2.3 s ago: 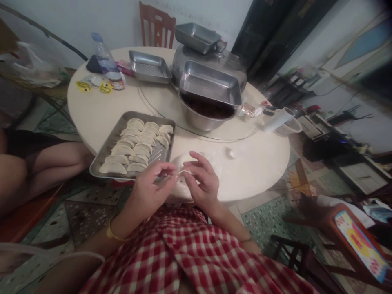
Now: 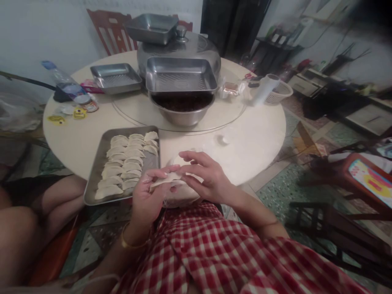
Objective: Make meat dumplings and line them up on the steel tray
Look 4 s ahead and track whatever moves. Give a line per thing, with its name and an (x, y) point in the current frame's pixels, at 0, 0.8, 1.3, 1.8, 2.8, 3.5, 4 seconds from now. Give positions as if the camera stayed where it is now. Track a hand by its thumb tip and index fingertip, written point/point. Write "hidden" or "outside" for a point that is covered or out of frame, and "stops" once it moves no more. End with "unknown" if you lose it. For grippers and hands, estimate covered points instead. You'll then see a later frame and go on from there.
white dumpling with meat filling: (168, 179) (172, 177) (172, 179) (170, 178) (177, 176) (179, 177) (180, 177)
left hand: (171, 180)/(163, 180) (171, 175)/(170, 176) (176, 178)/(176, 181) (172, 176)/(173, 170) (177, 178)/(176, 175) (183, 177)/(183, 176) (185, 173)/(183, 173)
right hand: (184, 176)/(177, 174) (183, 173)/(176, 173) (181, 174)/(177, 175) (183, 179)/(171, 181) (188, 171)/(184, 172) stops

